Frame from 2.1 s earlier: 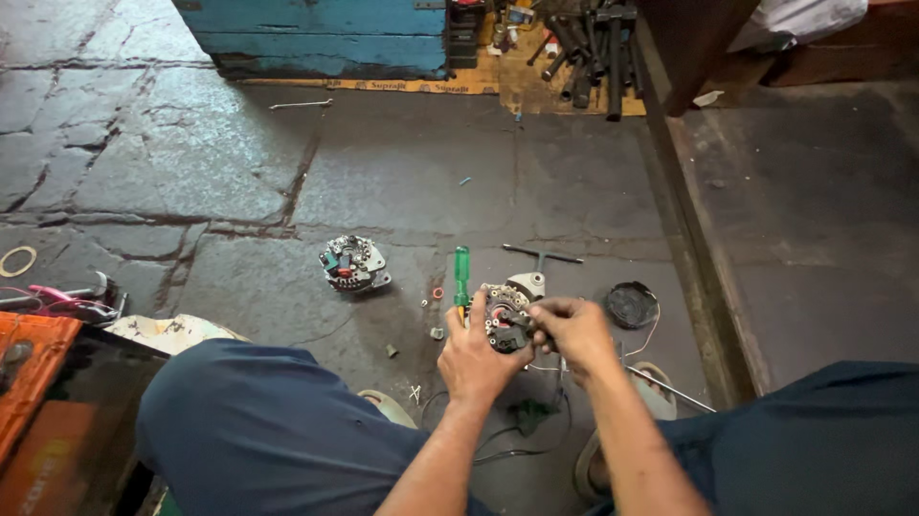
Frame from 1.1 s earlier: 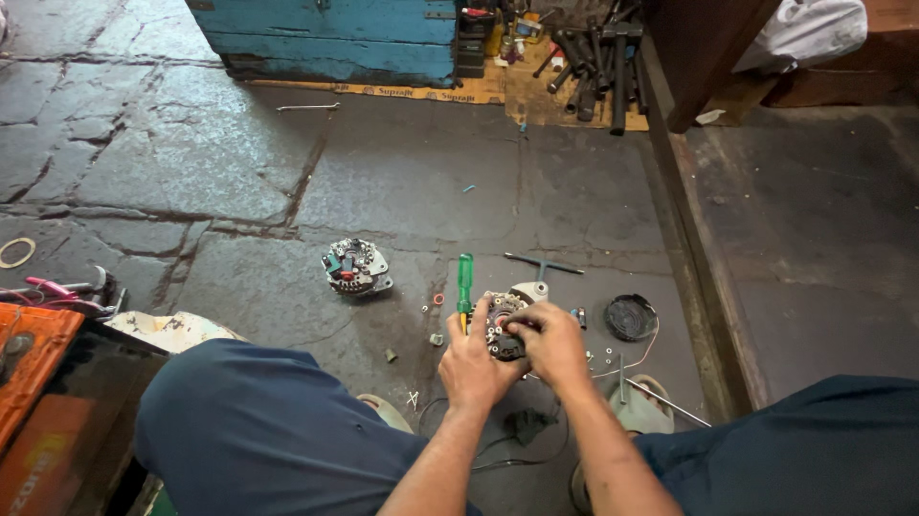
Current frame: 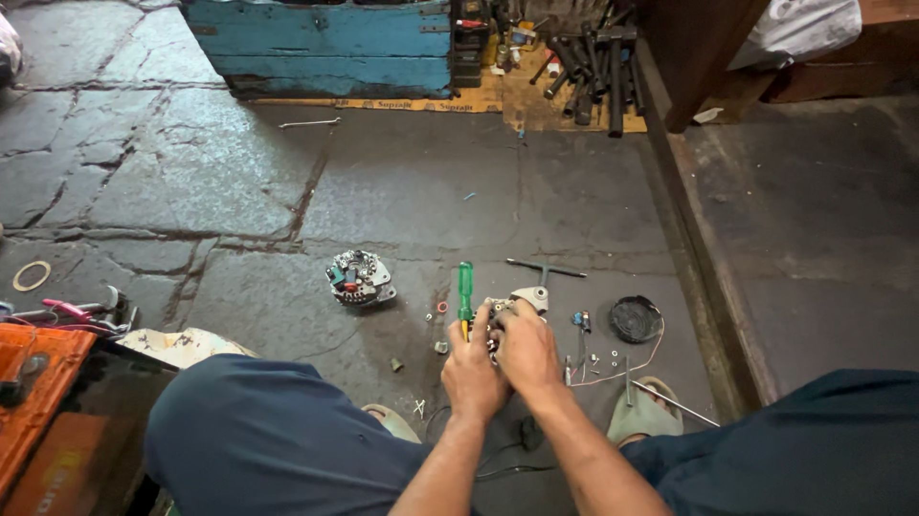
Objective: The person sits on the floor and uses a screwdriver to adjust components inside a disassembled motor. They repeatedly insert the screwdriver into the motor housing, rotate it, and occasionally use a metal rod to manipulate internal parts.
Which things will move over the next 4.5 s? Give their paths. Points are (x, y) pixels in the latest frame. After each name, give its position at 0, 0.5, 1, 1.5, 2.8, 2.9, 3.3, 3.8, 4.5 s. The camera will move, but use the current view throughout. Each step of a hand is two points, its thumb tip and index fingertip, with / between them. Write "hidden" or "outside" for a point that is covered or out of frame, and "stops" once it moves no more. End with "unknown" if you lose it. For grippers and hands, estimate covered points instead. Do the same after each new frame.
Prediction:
open alternator motor with black regulator and red centre ring: (504, 327) (501, 327) (499, 325) (503, 326) (508, 333) (508, 333) (511, 335) (514, 336) (521, 338)
left hand: (502, 350)/(485, 302) (502, 354)/(483, 301) (499, 346)/(481, 299) (505, 340)/(487, 296) (505, 354)/(489, 306) (506, 356)/(489, 308) (517, 354)/(489, 308) (521, 360)/(489, 310) (545, 372)/(493, 311)
right hand: (496, 331)/(495, 322) (502, 332)/(502, 325) (499, 330)/(500, 326) (496, 322)/(499, 301) (501, 339)/(507, 331) (507, 341)/(507, 329) (510, 347)/(507, 334) (517, 345)/(511, 335) (554, 311)/(539, 315)

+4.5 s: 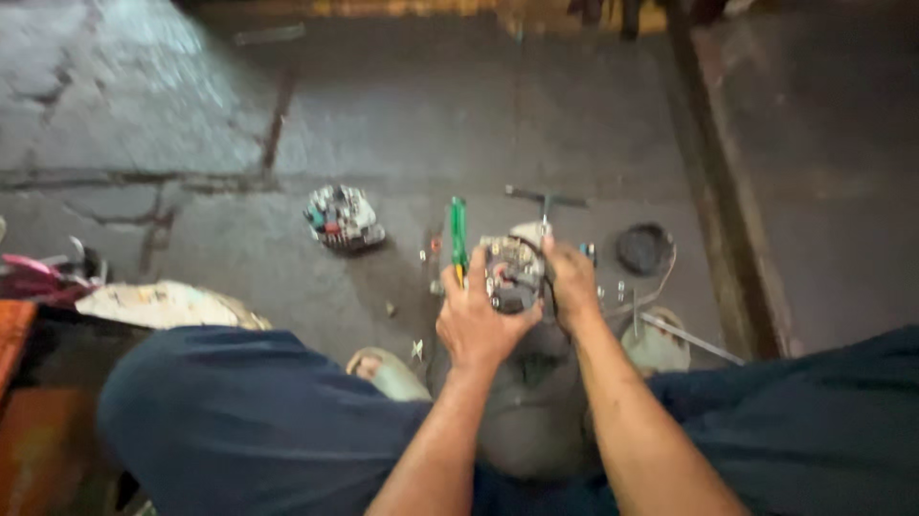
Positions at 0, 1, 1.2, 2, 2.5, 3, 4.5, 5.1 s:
green-handled screwdriver with yellow shaft: (458, 251) (469, 238) (468, 239) (615, 109) (590, 223) (580, 224) (564, 199) (515, 200)
right hand: (550, 241)/(533, 245) (570, 281)/(559, 284) (572, 252)/(581, 242) (633, 104)/(645, 59) (595, 228)/(653, 196) (590, 229)/(628, 189) (542, 207)/(575, 124) (505, 210)/(502, 141)

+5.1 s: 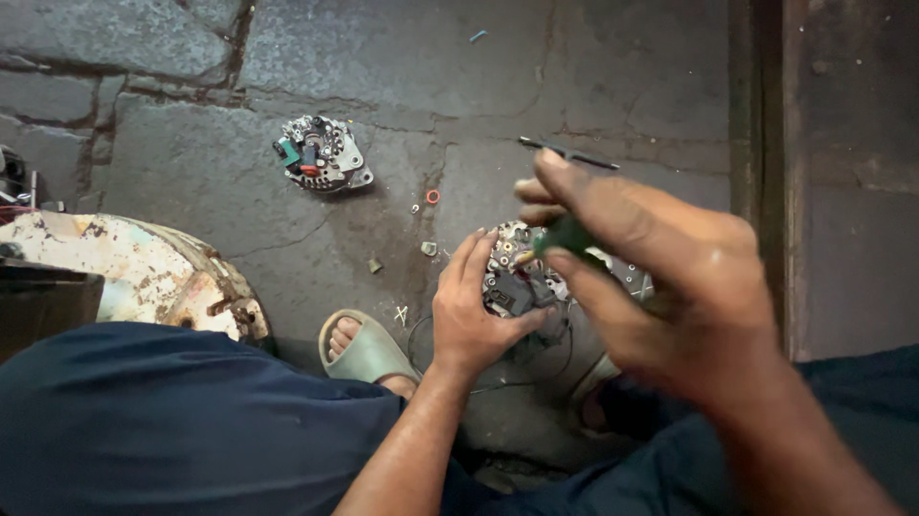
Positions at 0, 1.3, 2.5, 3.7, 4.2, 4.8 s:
green-handled screwdriver with yellow shaft: (557, 241) (601, 282) (590, 314) (572, 305) (577, 288) (582, 274)
right hand: (537, 246)/(554, 147) (567, 249)/(630, 153) (578, 310)/(576, 196) (535, 305)/(533, 210) (534, 301)/(556, 201) (553, 283)/(578, 202)

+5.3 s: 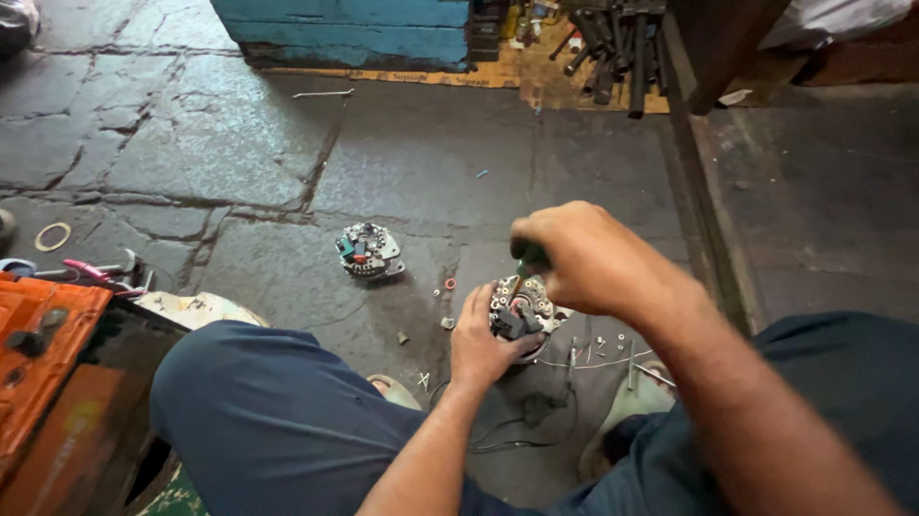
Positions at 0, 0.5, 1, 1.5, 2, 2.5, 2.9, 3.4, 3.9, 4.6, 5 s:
green-handled screwdriver with yellow shaft: (524, 264) (512, 281) (511, 279) (623, 238) (449, 272) (441, 284) (432, 295) (432, 276) stops
left hand: (539, 337)/(489, 283) (539, 340)/(487, 277) (537, 344)/(485, 284) (528, 331)/(480, 267) (465, 258)/(465, 250) (462, 273)/(457, 267) (451, 280)/(446, 276) (446, 256)/(441, 251) stops
right hand: (539, 273)/(525, 254) (546, 262)/(549, 261) (532, 274)/(534, 260) (602, 252)/(602, 248) (604, 313)/(615, 310) (607, 366)/(612, 366) (626, 291)/(629, 293) (534, 288)/(533, 281) (517, 316)/(522, 312) (514, 319)/(519, 314) (508, 317)/(514, 317)

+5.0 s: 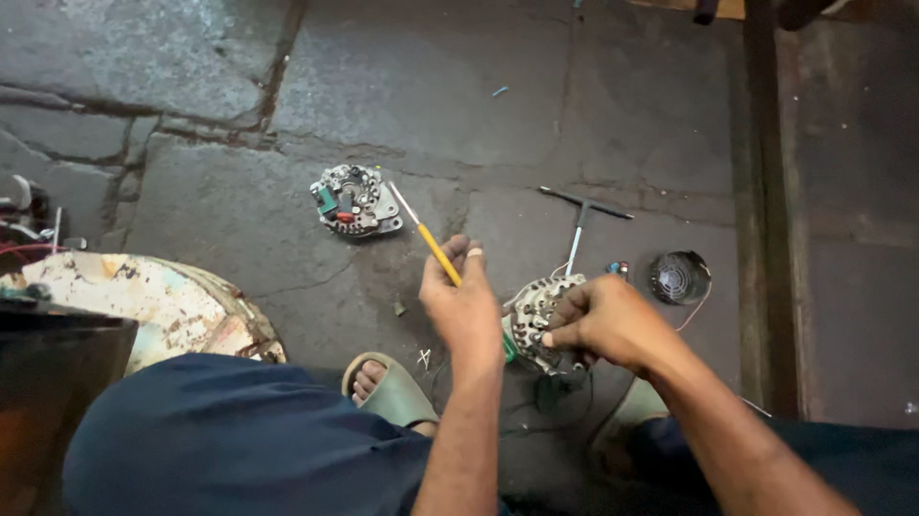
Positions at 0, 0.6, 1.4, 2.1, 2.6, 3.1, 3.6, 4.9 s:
green-handled screwdriver with yellow shaft: (451, 272) (464, 279) (467, 296) (479, 291) (480, 291) (467, 278) (440, 262) (747, 380)
left hand: (474, 250)/(465, 242) (493, 268)/(487, 259) (515, 297)/(490, 274) (521, 289)/(500, 273) (498, 283)/(500, 290) (468, 279)/(494, 284) (433, 268)/(471, 256) (611, 354)/(630, 334)
right hand: (549, 340)/(555, 337) (568, 304)/(559, 302) (616, 317)/(629, 316) (750, 218)/(752, 220) (602, 350)/(608, 333) (607, 362)/(602, 344) (614, 378)/(595, 348) (734, 372)/(815, 321)

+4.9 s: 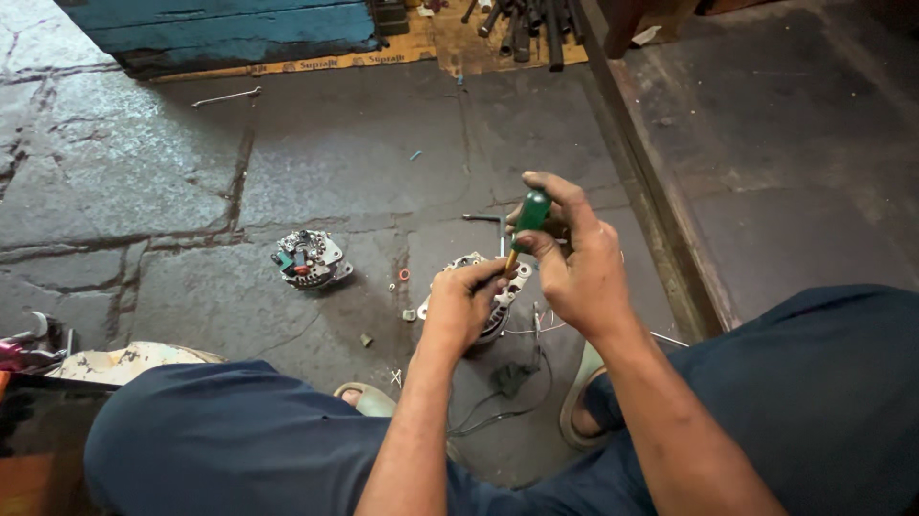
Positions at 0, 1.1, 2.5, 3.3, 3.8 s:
right hand: (526, 233)/(530, 176) (526, 241)/(513, 193) (516, 247)/(505, 193) (500, 245)/(519, 206) (497, 244)/(515, 205)

